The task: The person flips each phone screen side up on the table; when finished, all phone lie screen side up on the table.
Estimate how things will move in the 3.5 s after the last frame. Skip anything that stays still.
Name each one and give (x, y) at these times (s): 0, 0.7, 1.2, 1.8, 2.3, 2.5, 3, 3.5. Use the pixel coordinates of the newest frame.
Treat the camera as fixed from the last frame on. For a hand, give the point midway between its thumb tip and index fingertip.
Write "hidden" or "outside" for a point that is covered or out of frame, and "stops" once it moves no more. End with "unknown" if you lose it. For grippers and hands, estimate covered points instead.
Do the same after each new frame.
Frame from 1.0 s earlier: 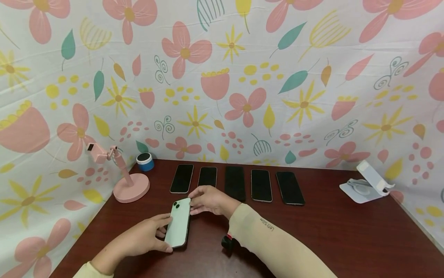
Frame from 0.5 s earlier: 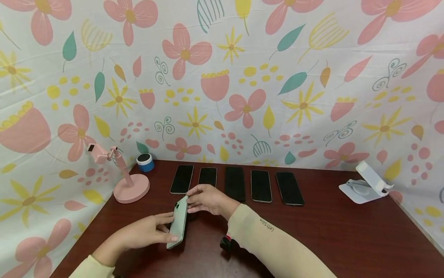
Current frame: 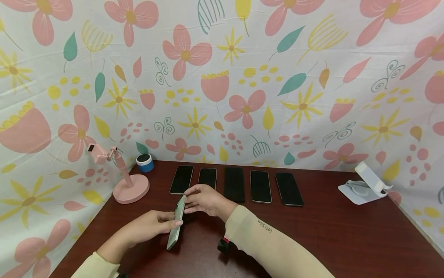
left hand: (188, 220) (186, 217) (183, 213) (181, 213) (176, 217) (175, 217) stops

